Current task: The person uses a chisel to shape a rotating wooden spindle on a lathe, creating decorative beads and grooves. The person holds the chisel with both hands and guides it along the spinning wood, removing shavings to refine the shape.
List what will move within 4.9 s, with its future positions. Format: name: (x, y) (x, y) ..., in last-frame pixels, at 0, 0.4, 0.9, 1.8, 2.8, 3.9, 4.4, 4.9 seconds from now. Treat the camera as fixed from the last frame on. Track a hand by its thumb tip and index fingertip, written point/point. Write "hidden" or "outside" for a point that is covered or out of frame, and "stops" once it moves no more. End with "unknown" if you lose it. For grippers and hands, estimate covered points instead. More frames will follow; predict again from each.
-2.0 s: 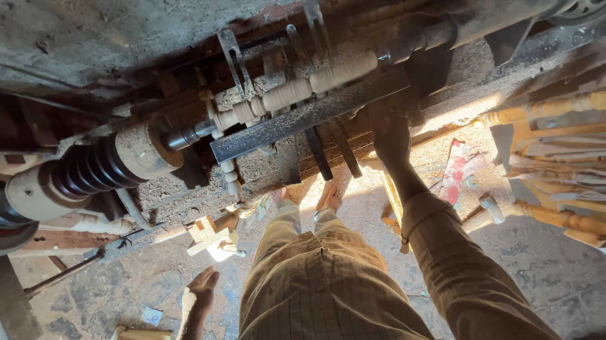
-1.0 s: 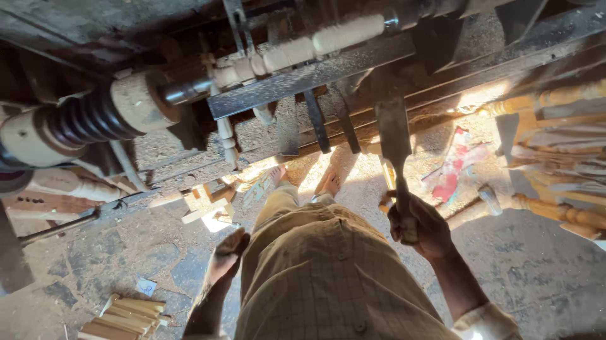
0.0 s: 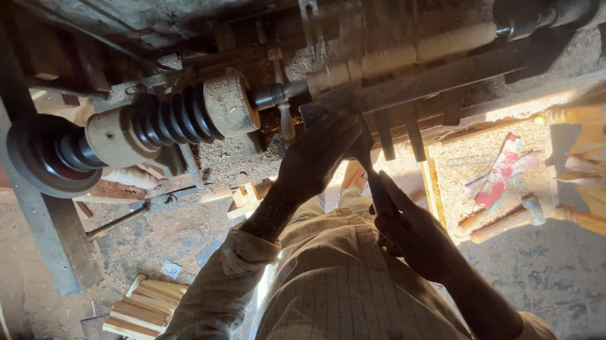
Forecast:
wide flat chisel: (367, 168) (358, 166) (367, 161) (411, 133) (355, 161) (406, 136) (400, 143) (356, 164)
left hand: (352, 154)/(358, 128) (340, 144)/(350, 118) (351, 141)/(357, 117) (366, 133)/(376, 107) (336, 137)/(347, 112) (362, 134)/(369, 106) (363, 134)/(366, 107) (335, 138)/(347, 114)
right hand: (379, 220)/(383, 177) (360, 218)/(366, 172) (381, 212)/(379, 166) (440, 166)/(432, 159) (359, 221)/(369, 173) (449, 180)/(419, 159) (441, 189)/(410, 140) (357, 220)/(367, 167)

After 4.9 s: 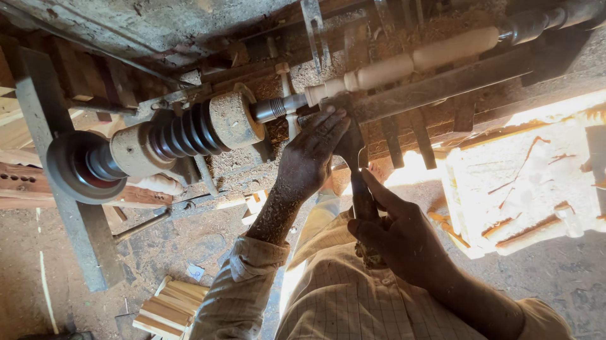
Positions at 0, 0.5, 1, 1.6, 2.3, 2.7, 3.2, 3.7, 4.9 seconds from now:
wide flat chisel: (356, 171) (374, 173) (398, 161) (429, 128) (404, 161) (393, 161) (376, 164) (351, 165) (367, 167)
left hand: (338, 146)/(348, 123) (352, 148)/(362, 127) (363, 138)/(369, 113) (386, 134)/(385, 105) (385, 151)/(388, 118) (376, 145)/(382, 114) (365, 137)/(374, 115) (361, 138)/(369, 118) (356, 132)/(372, 116)
right hand: (355, 227)/(367, 175) (381, 222)/(388, 182) (420, 207)/(410, 164) (474, 151)/(456, 149) (419, 219)/(419, 171) (394, 212)/(399, 166) (364, 215)/(376, 165) (321, 209)/(353, 152) (344, 196)/(363, 151)

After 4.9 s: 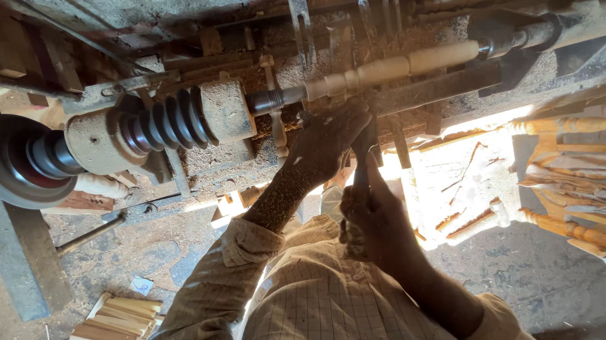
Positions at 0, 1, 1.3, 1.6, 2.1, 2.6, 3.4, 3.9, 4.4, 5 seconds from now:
wide flat chisel: (362, 164) (382, 166) (379, 163) (385, 157) (408, 135) (414, 157) (372, 161) (352, 163) (387, 169) (441, 145)
left hand: (347, 130)/(366, 115) (358, 147)/(371, 130) (351, 145)/(364, 120) (359, 141)/(367, 116) (370, 137)/(374, 109) (387, 144)/(399, 114) (357, 143)/(375, 116) (362, 140)/(369, 117) (365, 147)/(382, 123) (407, 131)/(419, 103)
right hand: (345, 193)/(361, 148) (390, 215)/(388, 169) (392, 205)/(385, 157) (402, 198)/(389, 152) (443, 168)/(421, 162) (431, 202)/(418, 161) (358, 211)/(379, 155) (326, 208)/(361, 153) (391, 213)/(394, 180) (466, 187)/(460, 156)

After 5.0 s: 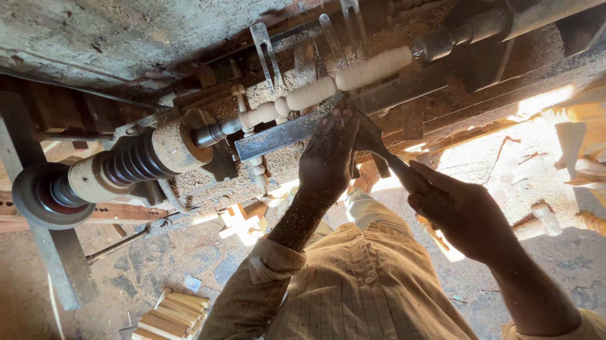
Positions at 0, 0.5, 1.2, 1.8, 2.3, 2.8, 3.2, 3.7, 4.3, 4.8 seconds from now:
wide flat chisel: (386, 156) (407, 132) (413, 154) (375, 165) (354, 165) (335, 167) (332, 166) (367, 179) (451, 103) (446, 111)
left hand: (354, 143)/(354, 116) (362, 133)/(364, 110) (370, 138)/(381, 113) (358, 132)/(368, 114) (352, 130)/(362, 116) (356, 132)/(359, 119) (351, 134)/(359, 117) (342, 138)/(349, 117) (270, 184)/(254, 171) (270, 157)/(264, 158)
right hand: (411, 200)/(414, 165) (443, 162)/(436, 136) (435, 196)/(431, 166) (374, 214)/(390, 170) (351, 215)/(376, 176) (326, 221)/(346, 162) (318, 223)/(341, 163) (362, 232)/(395, 197) (439, 132)/(447, 119) (444, 132)/(464, 105)

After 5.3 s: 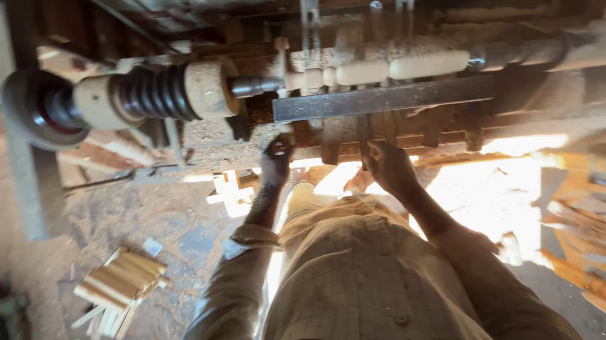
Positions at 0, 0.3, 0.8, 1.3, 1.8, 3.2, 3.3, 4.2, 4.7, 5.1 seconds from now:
long narrow chisel: (389, 132) (389, 135) (391, 205) (382, 196) (389, 198) (379, 192) (378, 194) (433, 168) (396, 187) (410, 184)
left hand: (299, 138)/(293, 128) (287, 157)/(274, 135) (327, 184)/(331, 170) (375, 155)/(386, 139) (375, 142)/(394, 120) (381, 129)/(391, 116) (378, 128)/(391, 115) (393, 119)/(392, 106) (383, 120)/(392, 107) (386, 124)/(391, 109)
right hand: (360, 149)/(366, 140) (354, 140)/(371, 127) (381, 273)/(376, 278) (383, 262)/(375, 265) (389, 287)/(406, 256) (366, 272)/(393, 244) (365, 271)/(393, 246) (479, 256)/(478, 225) (403, 273)/(418, 242) (434, 272)/(446, 238)

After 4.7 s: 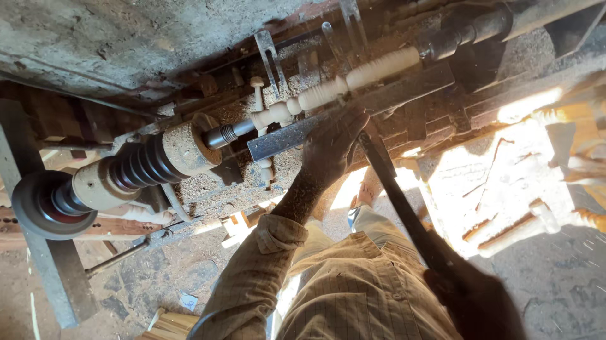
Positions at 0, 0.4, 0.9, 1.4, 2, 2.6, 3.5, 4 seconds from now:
long narrow chisel: (395, 192) (408, 185) (423, 170) (375, 204) (384, 201) (410, 188) (422, 179) (409, 183)
left hand: (364, 130)/(367, 116) (367, 133)/(366, 119) (370, 127)/(363, 114) (347, 129)/(363, 118) (356, 124)/(366, 115) (379, 136)/(377, 121) (378, 137)/(375, 116) (374, 134)/(372, 119)
right hand: (428, 277)/(436, 241) (460, 270)/(464, 230) (479, 250)/(475, 219) (383, 283)/(406, 248) (398, 276)/(418, 236) (451, 267)/(456, 228) (472, 255)/(475, 215) (458, 258)/(461, 225)

